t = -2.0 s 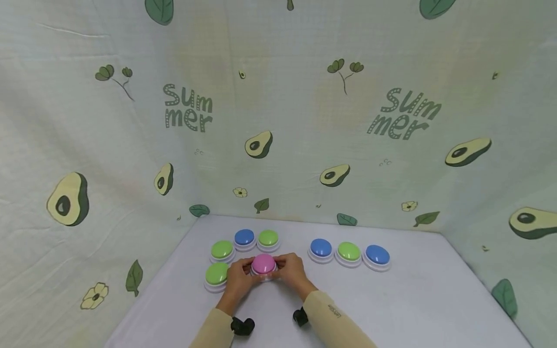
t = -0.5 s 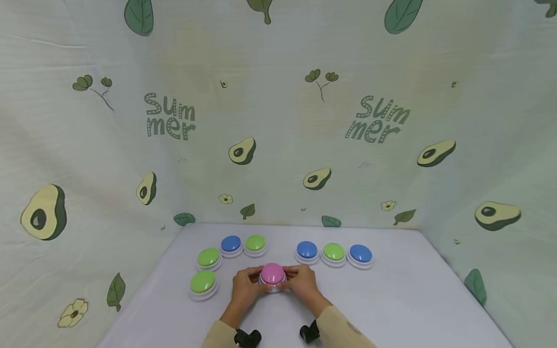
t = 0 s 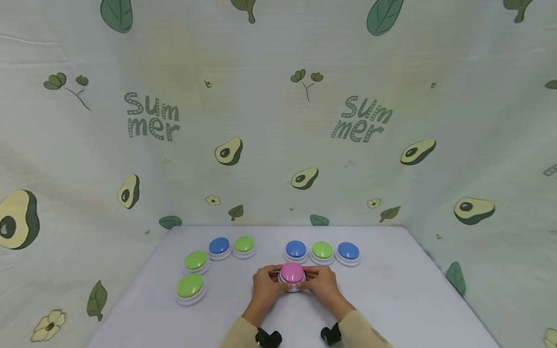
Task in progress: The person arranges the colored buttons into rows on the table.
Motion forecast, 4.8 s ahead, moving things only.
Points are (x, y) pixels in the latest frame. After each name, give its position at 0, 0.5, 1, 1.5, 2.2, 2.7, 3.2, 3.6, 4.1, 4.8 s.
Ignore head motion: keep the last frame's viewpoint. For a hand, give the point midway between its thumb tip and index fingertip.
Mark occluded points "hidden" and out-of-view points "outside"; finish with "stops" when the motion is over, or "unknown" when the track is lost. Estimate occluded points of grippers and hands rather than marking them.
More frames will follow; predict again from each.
pink button with white base: (292, 275) (324, 274) (351, 274) (371, 269) (376, 258) stops
left hand: (289, 280) (321, 282) (348, 285) (370, 286) (377, 278) stops
right hand: (301, 281) (334, 280) (362, 282) (383, 276) (387, 264) stops

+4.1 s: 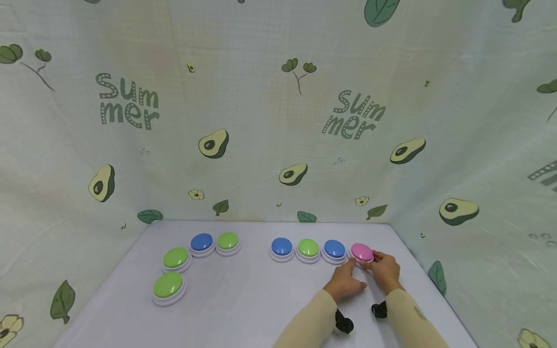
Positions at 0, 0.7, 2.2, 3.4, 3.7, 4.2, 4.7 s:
green button with white base: (169, 286) (169, 286) (169, 286) (187, 285) (206, 283) (213, 285) (214, 284)
left hand: (365, 277) (363, 280) (222, 269) (184, 289) (202, 287) (208, 292) (208, 292)
right hand: (374, 261) (375, 261) (257, 263) (244, 273) (237, 279) (222, 291) (219, 290)

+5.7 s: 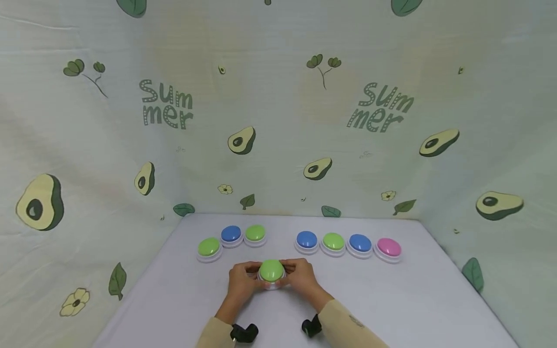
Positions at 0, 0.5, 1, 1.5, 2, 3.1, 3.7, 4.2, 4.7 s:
green button with white base: (272, 272) (299, 269) (309, 267) stops
green button with white base: (209, 248) (209, 248) (209, 248) (209, 248) (209, 248) (209, 248) (209, 248) (209, 250) (224, 258)
left hand: (266, 278) (294, 275) (304, 273) (304, 272) (304, 272) (265, 264) (200, 252) (204, 254) (220, 263)
right hand: (278, 277) (305, 275) (316, 274) (316, 273) (316, 273) (308, 261) (261, 259) (248, 263) (247, 265)

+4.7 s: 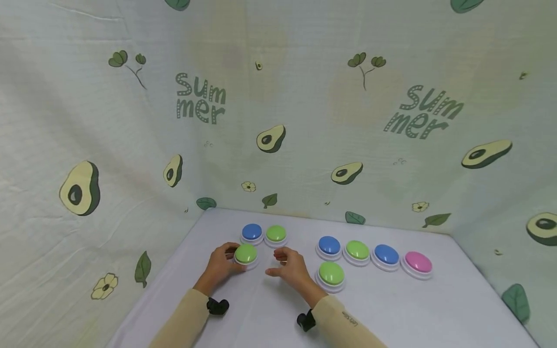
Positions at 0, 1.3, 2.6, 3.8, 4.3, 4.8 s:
green button with white base: (245, 255) (276, 266) (284, 272) (362, 273) (371, 279) (370, 279)
left hand: (242, 260) (270, 271) (278, 277) (358, 278) (366, 285) (366, 286)
right hand: (271, 266) (280, 270) (289, 278) (370, 279) (379, 287) (378, 288)

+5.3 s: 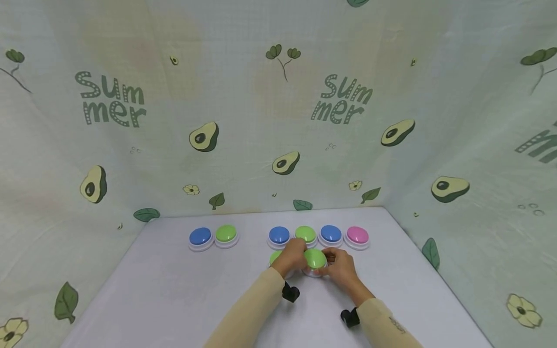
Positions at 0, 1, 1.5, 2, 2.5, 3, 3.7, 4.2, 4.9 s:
blue button with white base: (200, 237) (200, 237) (200, 237) (200, 237) (200, 237) (202, 236) (202, 245) (213, 253) (229, 257)
left hand: (310, 267) (310, 268) (309, 260) (267, 242) (219, 235) (200, 236) (198, 249) (209, 258) (224, 261)
right hand: (321, 266) (322, 267) (319, 261) (294, 249) (250, 249) (233, 260) (227, 263) (229, 260) (234, 259)

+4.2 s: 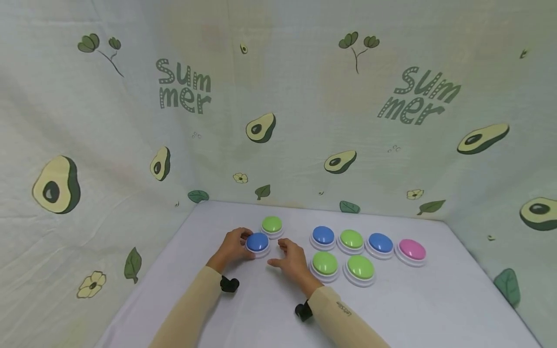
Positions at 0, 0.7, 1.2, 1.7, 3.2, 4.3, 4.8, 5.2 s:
blue button with white base: (257, 244) (272, 250) (272, 250) (273, 251) (313, 247) (392, 262) (401, 268) (399, 271)
left hand: (254, 248) (268, 254) (266, 254) (266, 256) (304, 253) (385, 265) (394, 270) (393, 274)
right hand: (274, 253) (278, 253) (278, 254) (278, 255) (319, 252) (402, 268) (410, 276) (410, 282)

